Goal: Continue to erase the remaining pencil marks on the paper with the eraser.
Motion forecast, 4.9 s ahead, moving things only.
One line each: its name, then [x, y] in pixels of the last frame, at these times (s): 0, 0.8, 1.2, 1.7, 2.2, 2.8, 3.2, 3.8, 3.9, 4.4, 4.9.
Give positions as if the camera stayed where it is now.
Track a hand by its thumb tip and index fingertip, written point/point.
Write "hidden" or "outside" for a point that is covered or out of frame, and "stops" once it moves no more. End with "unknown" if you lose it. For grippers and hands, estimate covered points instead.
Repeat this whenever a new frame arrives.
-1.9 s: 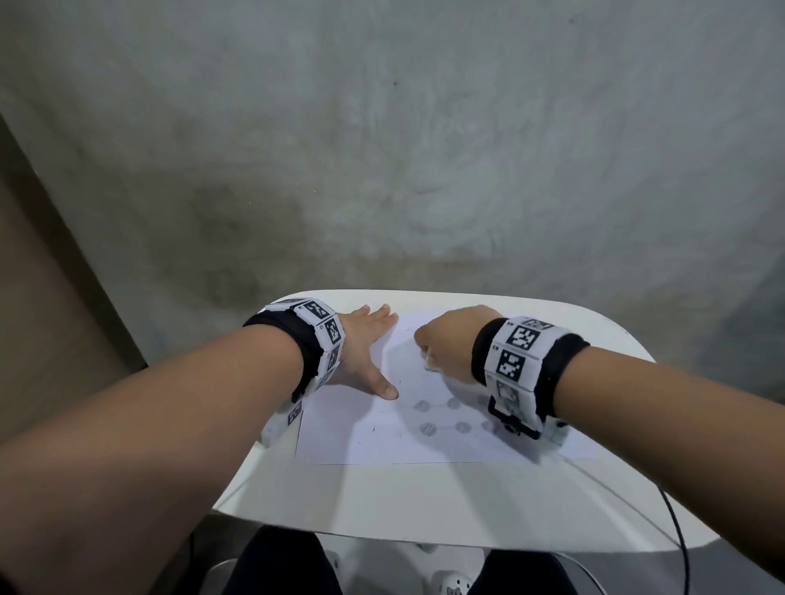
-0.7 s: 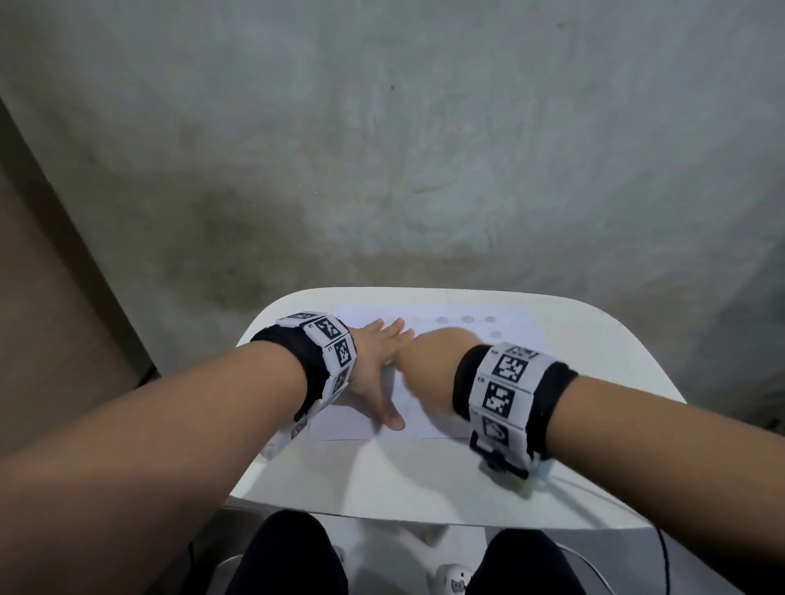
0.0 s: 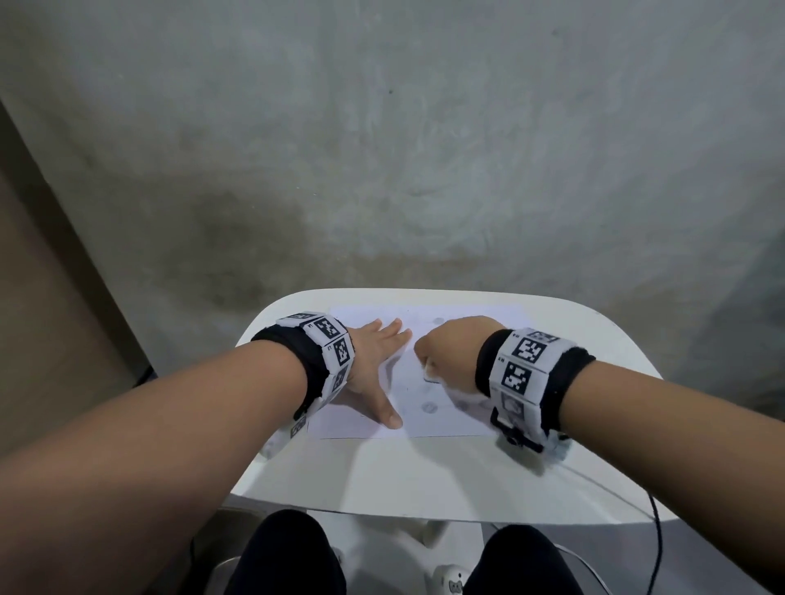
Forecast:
white eraser: [430, 375] [427, 384] [426, 388] [416, 379] [434, 381] [430, 402] [426, 409] [435, 378] [421, 397] [411, 388] hidden
right hand: [436, 371]/[438, 373] [423, 394]/[420, 387] [426, 386]/[434, 389] [414, 373]/[417, 365] [435, 385]/[437, 386] [433, 395]/[436, 404] [433, 396]/[432, 404] [432, 378]/[435, 388] [425, 391]/[423, 402] [417, 377]/[419, 382] [404, 379]/[402, 368]

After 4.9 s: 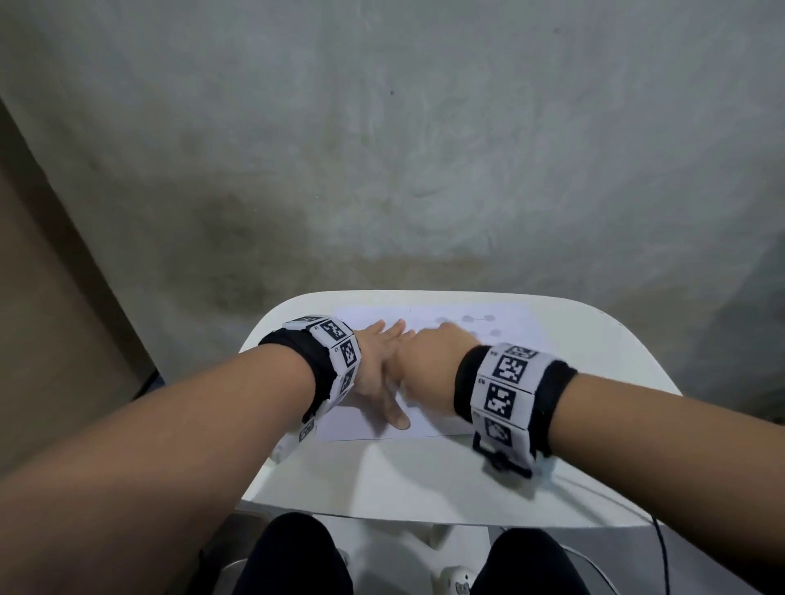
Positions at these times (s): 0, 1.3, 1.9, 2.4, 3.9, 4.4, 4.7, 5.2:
white eraser: hidden hidden [439, 313] [441, 315] [443, 331] [445, 338] [439, 353] [426, 367]
white paper sheet with pencil marks: [415, 378] [427, 362] [428, 371] stops
left hand: [402, 426]/[420, 329] [415, 387]/[421, 309] [413, 387]/[417, 306] stops
right hand: [409, 381]/[407, 370] [430, 334]/[425, 329] [441, 315]/[436, 313] [441, 312]/[440, 310] [446, 331]/[445, 327] [450, 332]/[449, 333] [451, 336]/[451, 341] [435, 358]/[439, 358]

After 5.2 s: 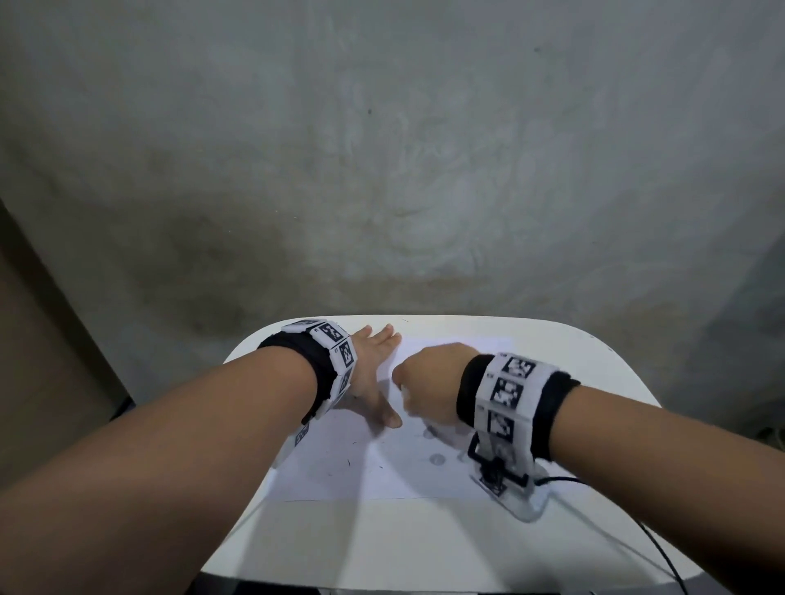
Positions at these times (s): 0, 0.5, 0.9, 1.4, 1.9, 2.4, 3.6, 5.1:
white eraser: [408, 402] [416, 404] [436, 384] [438, 391] [435, 396] hidden [416, 428] [436, 411]
left hand: [395, 425]/[396, 331] [396, 424]/[397, 331] [395, 425]/[396, 332] [396, 423]/[397, 331] [395, 424]/[395, 332] [396, 425]/[397, 331] [400, 461]/[424, 354] [393, 461]/[422, 356]
right hand: [418, 392]/[422, 392] [427, 396]/[427, 396] [439, 378]/[439, 383] [444, 387]/[446, 389] [445, 393]/[440, 389] [434, 396]/[429, 387] [429, 421]/[434, 425] [438, 415]/[440, 411]

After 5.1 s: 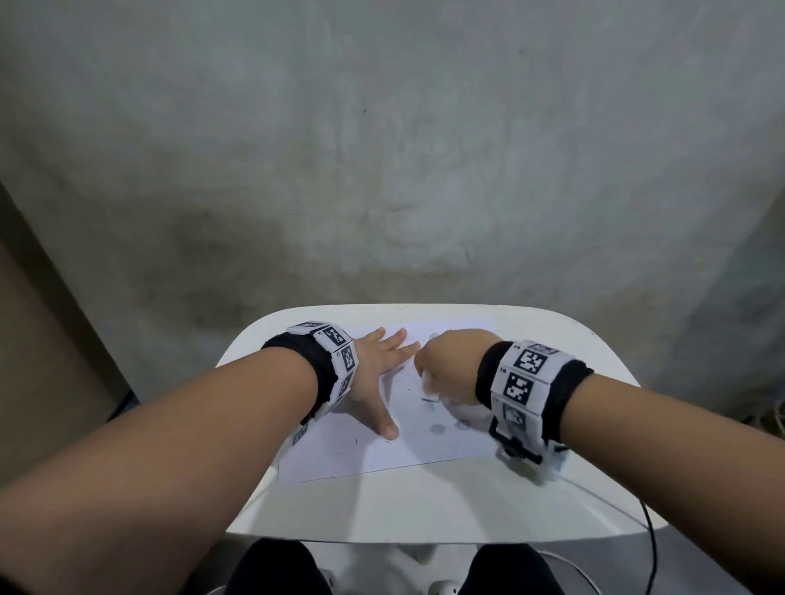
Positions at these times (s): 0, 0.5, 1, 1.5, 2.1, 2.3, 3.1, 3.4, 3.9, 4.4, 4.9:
white eraser: [429, 389] [436, 387] [437, 392] [434, 398] [433, 416] [440, 403] [437, 406] [436, 410] [428, 383] [412, 412] [410, 432]
right hand: [431, 392]/[433, 389] [437, 382]/[441, 388] [439, 389]/[441, 397] [434, 393]/[434, 401] [434, 409]/[435, 418] [441, 396]/[441, 409] [443, 403]/[442, 413] [440, 410]/[442, 421] [429, 386]/[433, 391] [419, 414]/[412, 413] [410, 431]/[405, 433]

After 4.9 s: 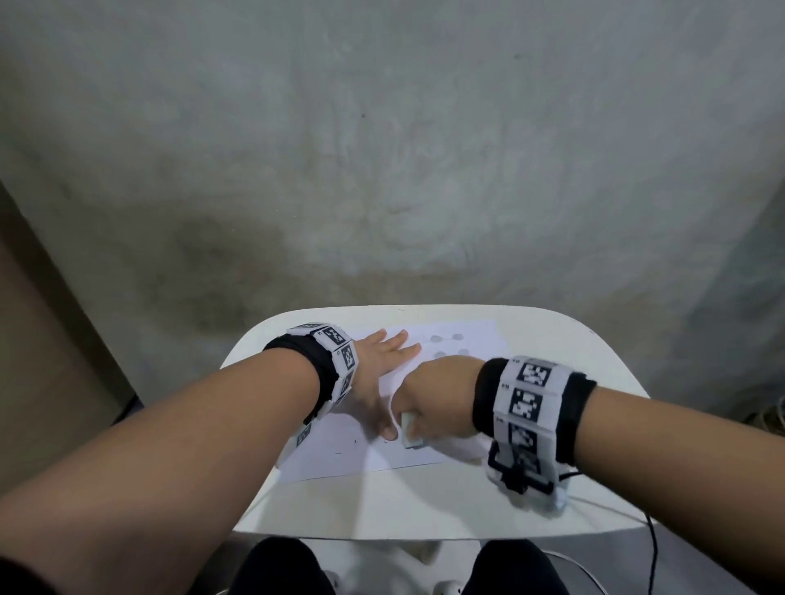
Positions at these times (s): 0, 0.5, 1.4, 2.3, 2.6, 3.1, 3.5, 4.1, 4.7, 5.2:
white eraser: [411, 431] [456, 343] [424, 345] [427, 358] [433, 348] [438, 349] [442, 350] [442, 353] [442, 356] [431, 360]
white paper sheet with pencil marks: [399, 390] [407, 400] [412, 402] stops
left hand: [387, 437]/[415, 342] [400, 416]/[410, 331] [410, 413]/[416, 331] [408, 415]/[420, 327] [409, 416]/[421, 329] stops
right hand: [411, 430]/[406, 432] [454, 335]/[450, 327] [426, 343]/[429, 341] [434, 345]/[437, 345] [436, 352]/[436, 349] [428, 357]/[429, 357] [439, 351]/[440, 353] [439, 360]/[438, 360] [439, 355]/[443, 358] [427, 358]/[429, 357]

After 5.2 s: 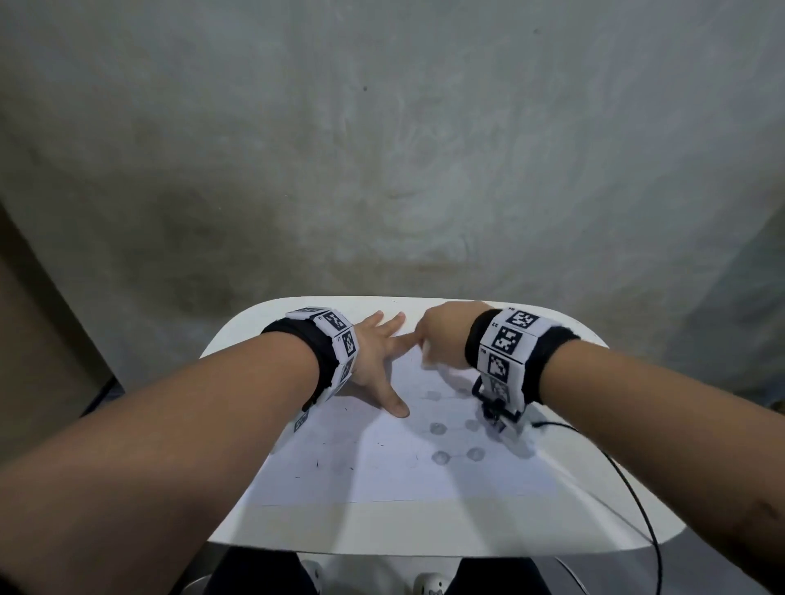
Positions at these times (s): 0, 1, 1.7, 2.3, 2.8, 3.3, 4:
white eraser: [427, 358] [454, 324] [425, 365] [419, 372] [432, 373] [437, 371] [444, 372]
left hand: [402, 416]/[421, 329] [404, 413]/[417, 329] [397, 444]/[411, 335] [399, 443]/[413, 334] [395, 441]/[406, 336] stops
right hand: [423, 356]/[425, 354] [446, 329]/[439, 328] [434, 366]/[427, 359] [422, 366]/[426, 372] [432, 366]/[439, 373] [441, 368]/[440, 379] [442, 384]/[447, 388]

